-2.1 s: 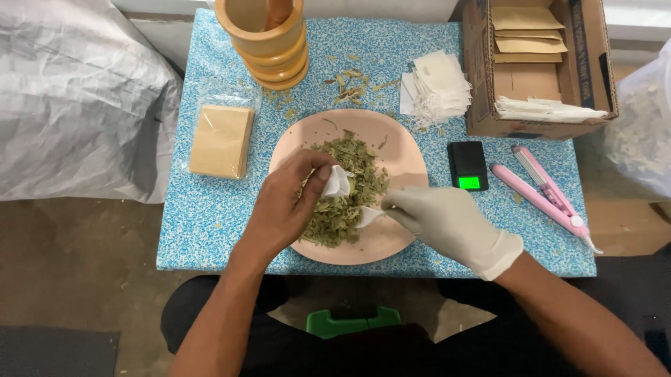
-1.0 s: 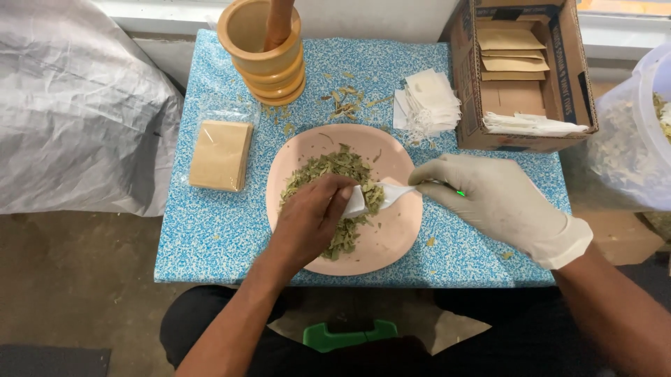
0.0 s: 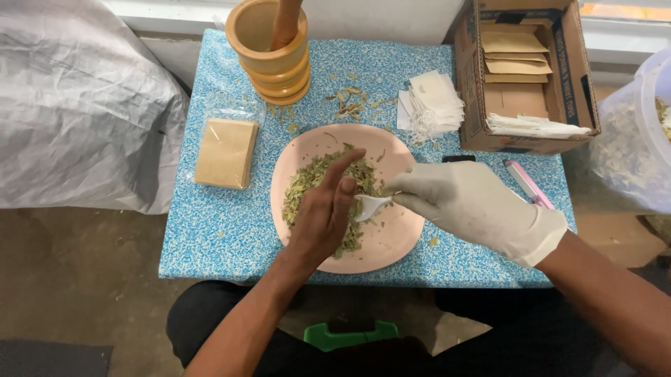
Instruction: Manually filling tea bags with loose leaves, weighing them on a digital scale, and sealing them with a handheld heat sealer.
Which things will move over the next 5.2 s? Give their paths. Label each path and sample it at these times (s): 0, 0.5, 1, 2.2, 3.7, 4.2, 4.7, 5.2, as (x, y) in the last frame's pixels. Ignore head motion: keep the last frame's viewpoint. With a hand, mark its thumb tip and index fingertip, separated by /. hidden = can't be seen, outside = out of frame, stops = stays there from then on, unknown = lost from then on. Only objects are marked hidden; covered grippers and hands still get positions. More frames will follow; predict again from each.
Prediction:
white plastic spoon: (377, 202) (379, 201) (393, 194) (392, 188) (417, 162) (370, 202) (380, 204) (372, 199)
white tea bag: (353, 213) (354, 220) (344, 210) (369, 198) (365, 194) (372, 209) (380, 212) (375, 219)
left hand: (348, 183)/(360, 151) (325, 155)/(350, 127) (365, 218)/(353, 152) (384, 210)/(366, 185) (365, 204)/(377, 174) (371, 207)/(379, 187) (377, 229)/(382, 200) (369, 216)/(390, 203)
right hand: (397, 199)/(384, 193) (404, 191)/(382, 192) (408, 187)/(402, 182) (456, 196)/(434, 199) (427, 201)/(416, 169) (385, 210)/(380, 195) (398, 200)/(385, 200) (394, 200)/(379, 197)

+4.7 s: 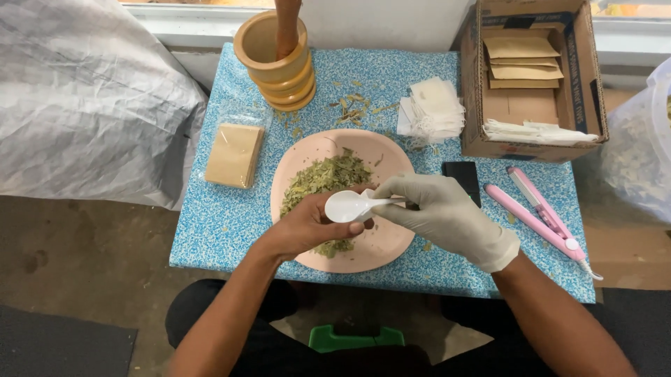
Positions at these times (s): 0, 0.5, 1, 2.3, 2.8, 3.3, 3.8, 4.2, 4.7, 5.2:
white plastic spoon: (363, 204) (357, 200) (360, 200) (383, 203) (399, 199) (371, 188) (391, 197) (379, 224) stops
white tea bag: (365, 213) (359, 219) (360, 221) (314, 200) (329, 209) (330, 203) (318, 191) (332, 191) (360, 187) (356, 186)
left hand: (361, 229)/(370, 201) (353, 216)/(376, 205) (356, 233)/(377, 208) (315, 218)/(322, 178) (328, 227)/(344, 183) (335, 225)/(341, 173) (332, 209)/(320, 154) (344, 206)/(328, 154) (345, 207)/(347, 174) (337, 196)/(346, 184)
right hand: (380, 201)/(368, 201) (378, 201)/(365, 198) (381, 204)/(369, 208) (391, 194)/(394, 198) (416, 198)/(399, 186) (421, 187)/(399, 196) (402, 206)/(394, 195) (373, 225)/(378, 199) (387, 183)/(387, 175) (368, 197)/(382, 190)

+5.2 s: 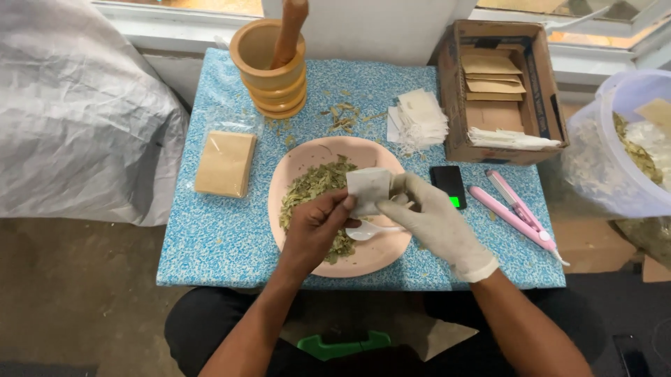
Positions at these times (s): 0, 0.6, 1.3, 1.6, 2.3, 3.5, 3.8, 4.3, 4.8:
white tea bag: (368, 191) (448, 167) (455, 179) (455, 179) (448, 180) (497, 160) (495, 158) (455, 168) (454, 179)
left hand: (349, 201)/(355, 190) (306, 179)/(303, 152) (299, 180)/(295, 155) (292, 175)/(289, 155) (286, 176)/(285, 160) (301, 181)/(307, 169) (334, 197)/(340, 183) (329, 192)/(344, 182) (329, 192)/(344, 180)
right hand: (378, 201)/(386, 195) (467, 172)/(469, 173) (572, 139)/(558, 124) (522, 163)/(512, 157) (465, 177)/(469, 170) (489, 171)/(480, 154) (491, 160)/(478, 149) (469, 175)/(472, 174) (494, 163)/(491, 158)

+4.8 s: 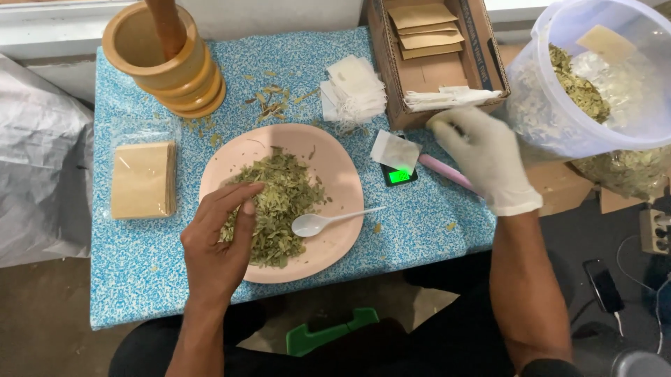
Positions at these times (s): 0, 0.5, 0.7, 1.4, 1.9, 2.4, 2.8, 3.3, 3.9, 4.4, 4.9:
white plastic spoon: (328, 220) (328, 220) (328, 220) (328, 220) (328, 220) (326, 220) (324, 220) (334, 201) (320, 186) (337, 176) (298, 182)
white tea bag: (395, 152) (395, 152) (395, 152) (388, 151) (384, 145) (308, 202) (232, 187) (235, 198) (240, 207) (266, 214) (279, 216)
left hand: (245, 202)/(260, 185) (231, 200)/(245, 185) (229, 199)/(242, 183) (202, 180)/(214, 165) (210, 189)/(220, 173) (316, 215)/(305, 186) (221, 186)/(242, 170) (231, 198)/(212, 180) (213, 200)/(231, 180) (250, 204)/(269, 193) (265, 209)/(272, 179)
right hand: (431, 129)/(429, 124) (437, 135)/(433, 130) (427, 139)/(423, 133) (404, 152)/(409, 144) (393, 151)/(397, 150) (314, 206)/(305, 195) (345, 215)/(354, 202) (361, 196)/(367, 200) (346, 172)/(351, 184) (360, 175)/(347, 165) (367, 145)/(341, 173)

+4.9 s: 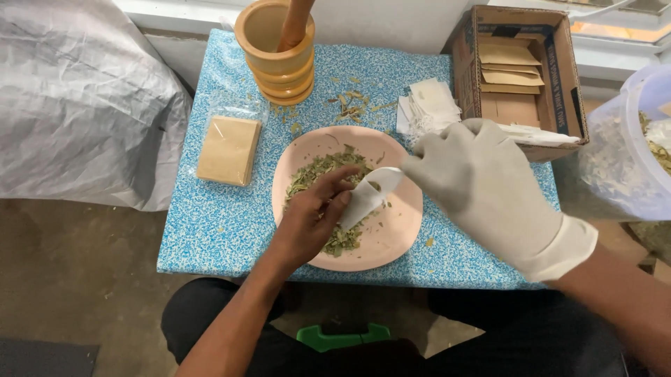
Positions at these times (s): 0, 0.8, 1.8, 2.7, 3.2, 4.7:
white plastic spoon: (390, 176) (379, 206) (413, 212) stops
white tea bag: (360, 204) (354, 175) (376, 180) (453, 172) (465, 175) (477, 148)
left hand: (346, 196)/(357, 170) (348, 189)/(337, 144) (358, 190)/(362, 181) (320, 170)/(319, 144) (314, 166)/(310, 144) (304, 163)/(309, 151)
right hand: (462, 156)/(432, 176) (392, 213)/(390, 207) (392, 188)/(388, 179) (465, 189)/(464, 178) (583, 135)/(565, 131) (493, 146)/(489, 144)

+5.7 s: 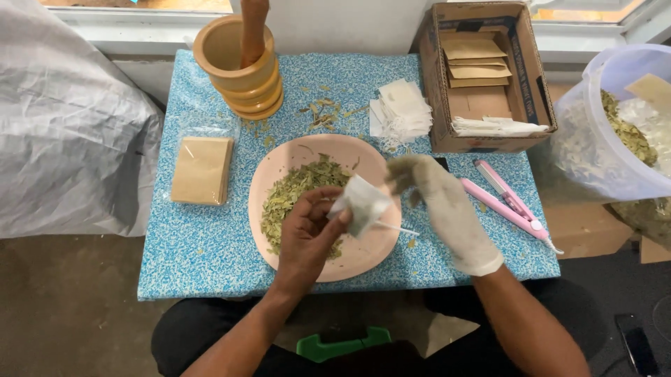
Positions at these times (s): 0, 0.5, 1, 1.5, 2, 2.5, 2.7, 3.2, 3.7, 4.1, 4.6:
white tea bag: (361, 205) (361, 208) (359, 206) (363, 205) (348, 201) (356, 200) (362, 201) (363, 204) (372, 216) (370, 217) (359, 218)
pink handheld heat sealer: (506, 201) (506, 201) (506, 201) (506, 201) (506, 201) (505, 195) (497, 202) (394, 209) (401, 182) (399, 184) (405, 193)
left hand: (348, 216)/(339, 188) (348, 217)/(356, 211) (353, 216)/(360, 206) (356, 220)/(357, 202) (340, 208)/(345, 190) (351, 217)/(349, 184) (354, 220)/(356, 198) (358, 224)/(348, 176) (363, 223)/(356, 177) (362, 222)/(351, 175) (358, 223)/(357, 196)
right hand: (408, 158)/(381, 165) (381, 205)/(374, 196) (372, 205)/(375, 197) (370, 200)/(365, 193) (454, 185)/(458, 158) (487, 204)/(512, 205) (490, 215)/(483, 187) (399, 224)/(388, 193) (389, 217)/(382, 197) (388, 218)/(378, 192) (382, 222)/(379, 200)

